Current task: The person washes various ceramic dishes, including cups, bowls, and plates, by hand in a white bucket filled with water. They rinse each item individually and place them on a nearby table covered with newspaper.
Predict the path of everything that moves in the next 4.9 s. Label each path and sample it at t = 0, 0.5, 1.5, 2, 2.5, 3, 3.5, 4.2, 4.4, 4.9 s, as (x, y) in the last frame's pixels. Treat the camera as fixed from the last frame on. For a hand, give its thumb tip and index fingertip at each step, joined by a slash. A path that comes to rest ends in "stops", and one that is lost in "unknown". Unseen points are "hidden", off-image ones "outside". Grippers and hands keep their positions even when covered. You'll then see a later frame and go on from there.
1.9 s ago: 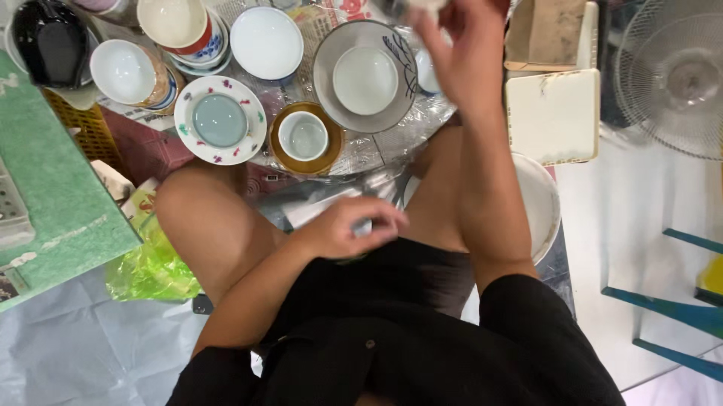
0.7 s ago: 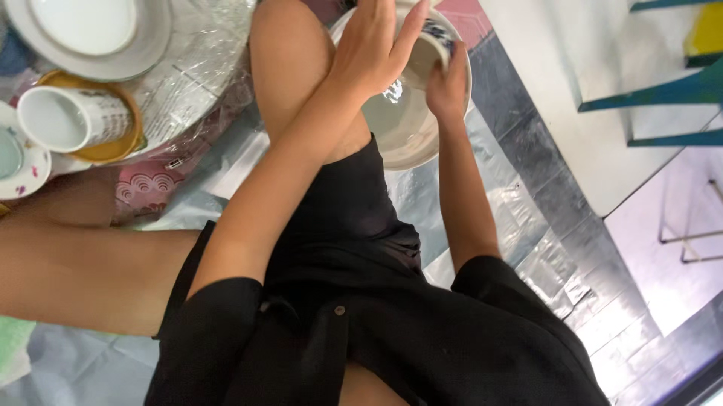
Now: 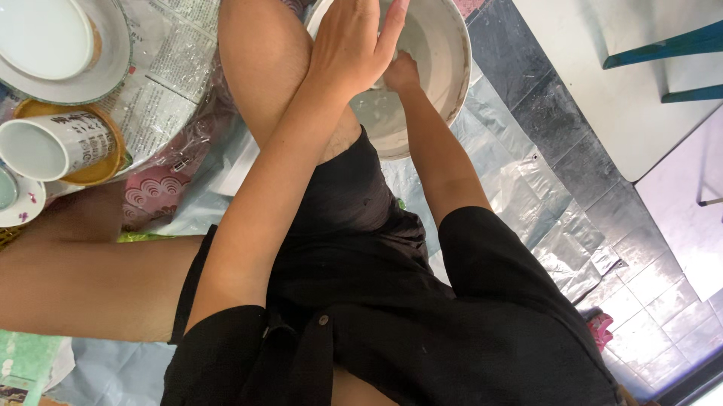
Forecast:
cream mug with dark blue pattern: (382, 77) (377, 83) (384, 70) (388, 63) (377, 77) (383, 63) (389, 48) (385, 26) (385, 38) (383, 67)
left hand: (404, 3)/outside (406, 1)/outside (405, 4)/outside (406, 4)/outside (404, 2)/outside (402, 4)/outside (400, 8)/outside (398, 9)/outside (397, 11)/outside (372, 50)/(372, 15)
right hand: (378, 57)/(390, 54) (373, 56)/(378, 42) (356, 59)/(353, 58) (369, 57)/(358, 58) (376, 48)/(383, 41) (385, 47)/(387, 44) (395, 45)/(396, 27) (377, 31)/(375, 11) (376, 43)/(380, 28) (394, 60)/(393, 48)

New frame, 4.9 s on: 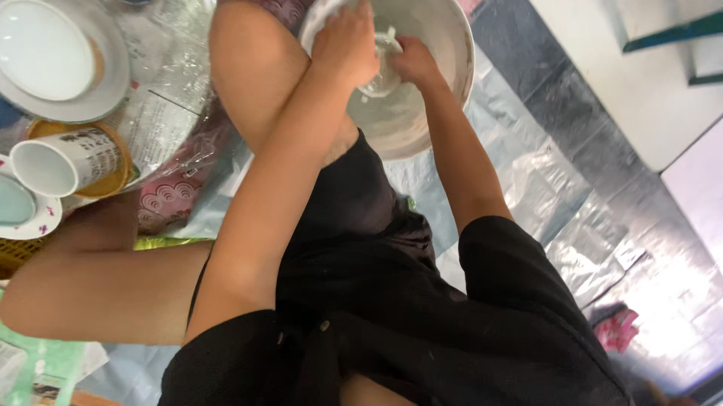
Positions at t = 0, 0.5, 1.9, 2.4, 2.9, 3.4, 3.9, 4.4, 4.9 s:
cream mug with dark blue pattern: (381, 65) (404, 51) (412, 56) (414, 54) outside outside outside outside outside
left hand: (367, 49)/(365, 14) (370, 36)/(370, 36) (379, 41)/outside (388, 20)/(386, 3) (291, 160)/(277, 123) (232, 226)/(235, 200) (229, 214)/(225, 185) (246, 221)/(242, 195) (265, 220)/(269, 196)
right hand: (392, 58)/(391, 46) (414, 57)/(407, 50) (430, 60)/(436, 35) (422, 62)/(427, 37) outside outside outside outside outside

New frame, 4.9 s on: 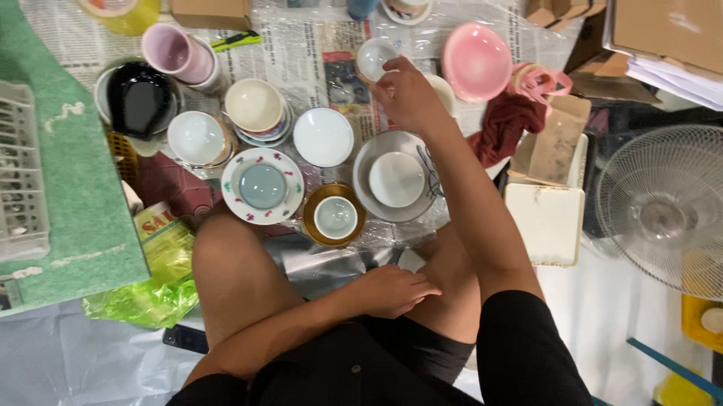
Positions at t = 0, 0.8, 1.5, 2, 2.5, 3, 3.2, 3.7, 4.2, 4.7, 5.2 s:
small brown teacup with white inside: (376, 61) (407, 97) (488, 280) (492, 272) (497, 264) (509, 293) (508, 289) (514, 287) (510, 278) (501, 281) (491, 285)
left hand: (417, 303)/(437, 293) (423, 290)/(449, 285) (509, 297)/(520, 293) (541, 281)/(553, 271) (509, 275)/(548, 262) (485, 299)/(531, 282) (488, 296)/(530, 281) (491, 296)/(528, 275) (489, 289)/(519, 270) (474, 260)/(484, 259) unknown
right hand: (375, 89)/(378, 90) (411, 136)/(426, 126) (486, 290)/(491, 283) (447, 260)/(451, 254) (486, 280)/(489, 275) (507, 313)/(512, 308) (506, 317)/(529, 306) (489, 304)/(510, 287) (493, 303)/(505, 284) (493, 311)/(499, 300) (523, 291)/(496, 265)

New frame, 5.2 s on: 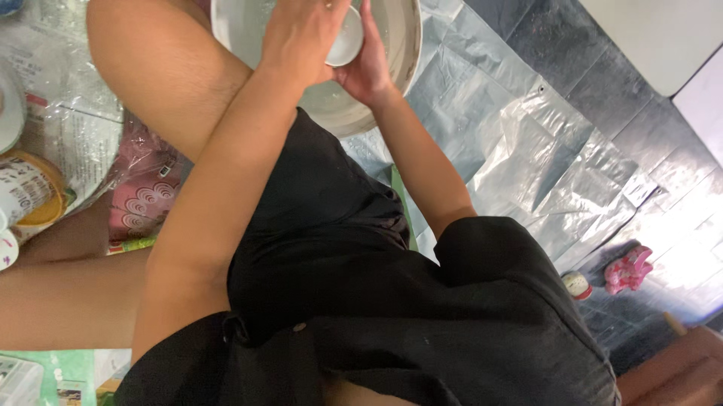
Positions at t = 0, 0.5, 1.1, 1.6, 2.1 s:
small brown teacup with white inside: (342, 36) outside (330, 17) (341, 17) (341, 10)
right hand: (364, 2)/(313, 11) outside outside outside (326, 48)/(322, 29)

